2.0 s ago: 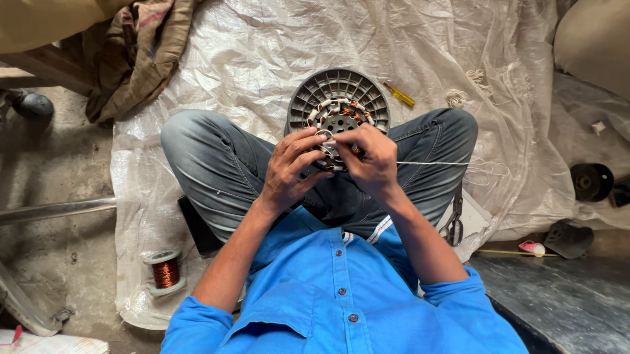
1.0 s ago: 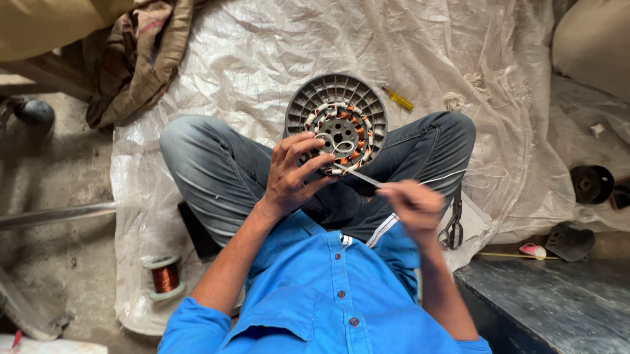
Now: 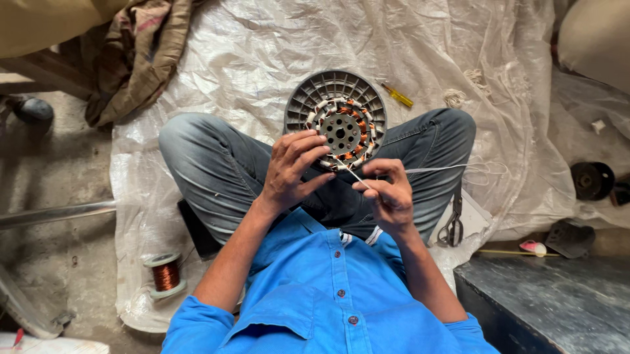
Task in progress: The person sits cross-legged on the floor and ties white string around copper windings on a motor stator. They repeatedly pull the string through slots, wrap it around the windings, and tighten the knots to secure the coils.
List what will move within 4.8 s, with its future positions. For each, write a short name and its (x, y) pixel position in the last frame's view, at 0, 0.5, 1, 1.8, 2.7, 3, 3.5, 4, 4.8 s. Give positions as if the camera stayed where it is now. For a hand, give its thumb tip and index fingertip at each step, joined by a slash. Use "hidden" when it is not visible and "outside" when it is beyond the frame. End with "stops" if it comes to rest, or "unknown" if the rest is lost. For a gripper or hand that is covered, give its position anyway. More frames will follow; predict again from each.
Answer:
white string: (359, 179) (379, 184) (377, 178) (409, 176) (329, 229) (285, 162) (279, 174) (284, 172) (272, 215)
left hand: (331, 175)/(327, 148) (328, 175)/(331, 156) (317, 175)/(324, 157) (327, 185)/(326, 163) (331, 240)/(344, 215) (135, 174)/(155, 176) (307, 219)/(312, 205) (242, 174)/(216, 145) (355, 262)/(358, 214)
right hand: (366, 190)/(359, 183) (337, 205)/(332, 207) (321, 198)/(323, 199) (342, 184)/(344, 186) (342, 231)/(348, 222) (429, 158)/(434, 156) (342, 211)/(346, 203) (372, 192)/(372, 184) (337, 249)/(331, 243)

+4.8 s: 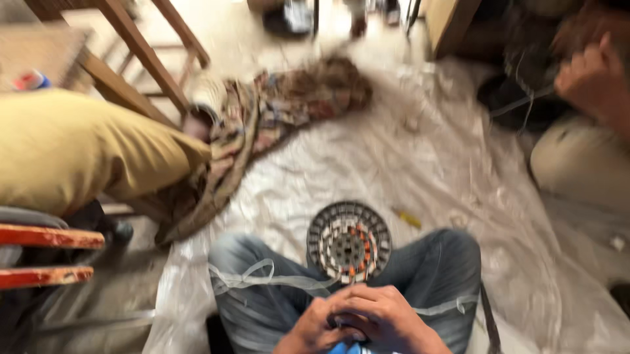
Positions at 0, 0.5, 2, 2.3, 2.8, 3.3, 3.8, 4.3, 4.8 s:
white string: (285, 281) (313, 259) (304, 246) (270, 247) stops
left hand: (361, 330)/(361, 281) (257, 257)/(270, 254) (296, 237)/(299, 232) (349, 278)/(342, 273) (348, 269)/(358, 287) (343, 263)/(344, 263) (335, 255)/(334, 251) (336, 246)/(331, 236) (340, 252)/(336, 245)
right hand: (343, 315)/(337, 307) (373, 272)/(372, 264) (356, 261)/(351, 252) (352, 266)/(351, 252) (350, 266)/(348, 251) (357, 232)/(352, 223) (348, 224)/(347, 215) (339, 223)/(338, 215) (339, 251)/(340, 238)

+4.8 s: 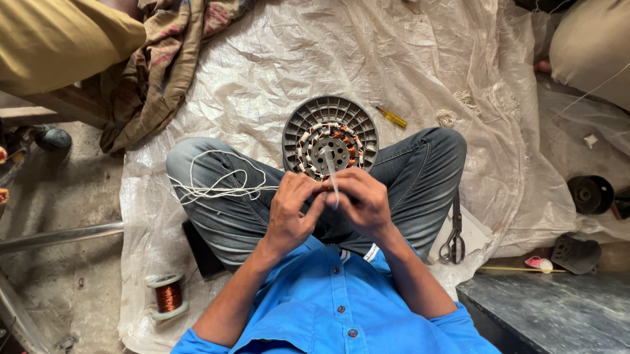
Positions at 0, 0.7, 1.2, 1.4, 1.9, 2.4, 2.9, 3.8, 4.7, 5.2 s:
white string: (246, 189) (254, 191) (251, 190) (250, 192) (250, 188) (254, 195) (257, 195) (283, 190) (281, 189) (362, 186)
black metal scissors: (456, 231) (455, 216) (485, 192) (477, 140) (457, 80) (457, 80) hidden hidden hidden hidden
left hand: (327, 197)/(323, 190) (339, 223)/(343, 225) (337, 230)/(340, 231) (343, 232)/(345, 234) (344, 247)/(353, 248) (327, 252)/(339, 261) (294, 248)/(321, 247) (335, 239)/(342, 218) (332, 241)/(337, 230) (336, 241)/(341, 234)
right hand: (326, 197)/(328, 182) (448, 213)/(463, 207) (484, 178)/(495, 179) (474, 137)/(484, 130) (399, 135)/(399, 134) (327, 227)/(338, 214) (344, 215)/(343, 209) (406, 202)/(403, 175) (405, 230)/(399, 221) (409, 192)/(425, 168)

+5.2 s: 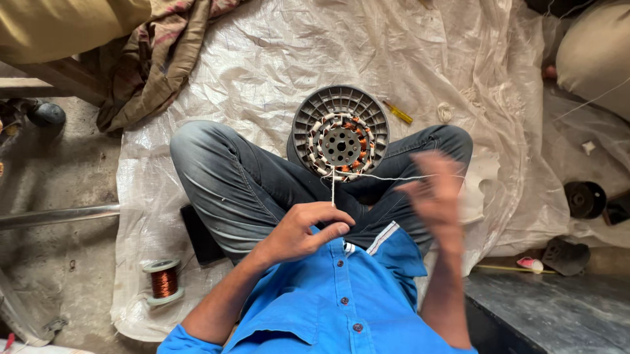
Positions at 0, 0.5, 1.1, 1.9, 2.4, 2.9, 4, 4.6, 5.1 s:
white string: (369, 176) (423, 174) (426, 181) (399, 175) (382, 172) (395, 176) (409, 181) (347, 187) (370, 204)
left hand: (344, 230)/(348, 223) (337, 240)/(340, 236) (339, 239)/(347, 226) (333, 150)/(348, 141) (327, 157)/(327, 146) (325, 172)/(326, 160) (331, 182)/(331, 159) (332, 180)/(332, 158) (330, 169)/(332, 160)
right hand: (414, 185)/(432, 161) (584, 193)/(583, 180) (580, 189)/(565, 196) (339, 184)/(341, 180) (338, 180)/(341, 175) (334, 144)/(338, 139) (510, 205)/(489, 202) (345, 198)/(344, 194) (322, 211)/(318, 198)

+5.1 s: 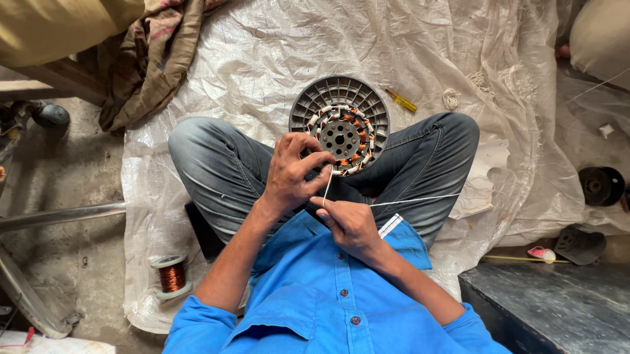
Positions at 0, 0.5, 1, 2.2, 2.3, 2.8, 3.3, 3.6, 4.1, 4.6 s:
white string: (369, 205) (370, 206) (357, 218) (329, 194) (300, 161) (285, 170) (277, 153) (268, 167) (226, 164) (286, 178)
left hand: (328, 169)/(330, 160) (328, 168)/(329, 159) (326, 214)/(332, 208) (264, 207)/(277, 212) (161, 178)/(181, 184) (338, 222)/(340, 199) (218, 167)/(202, 156) (314, 213)/(322, 201) (290, 198)/(273, 168) (197, 173)/(208, 172)
right hand: (320, 212)/(316, 199) (316, 226)/(310, 215) (384, 234)/(377, 231) (373, 190)/(372, 185) (414, 159)/(414, 156) (343, 208)/(349, 200) (393, 174)/(395, 170) (352, 207)/(356, 196) (364, 199)/(368, 191) (400, 168)/(403, 160)

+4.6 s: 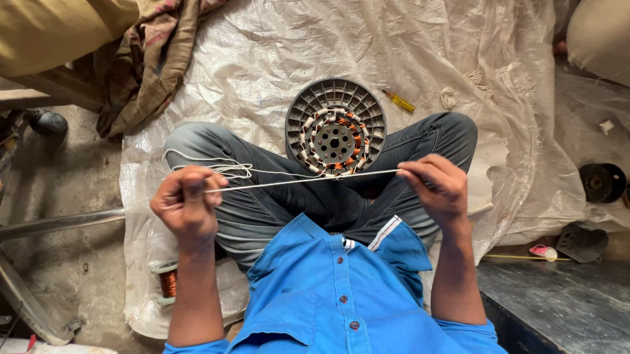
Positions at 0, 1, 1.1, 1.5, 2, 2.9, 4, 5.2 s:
white string: (285, 181) (247, 170) (244, 169) (243, 165) (239, 168) (238, 169) (242, 168) (344, 168)
left hand: (197, 178)/(207, 177) (340, 200)/(346, 191) (330, 196)/(337, 190) (334, 207)/(339, 196) (325, 196)/(318, 189) (320, 181)/(316, 173) (329, 176)/(327, 167) (322, 201)/(334, 210)
right hand: (400, 169)/(403, 161) (363, 189)/(364, 183) (377, 182)/(378, 178) (373, 199)/(372, 177) (349, 206)/(351, 195) (351, 156)/(357, 152) (340, 148)/(343, 138) (596, 174)/(566, 157)

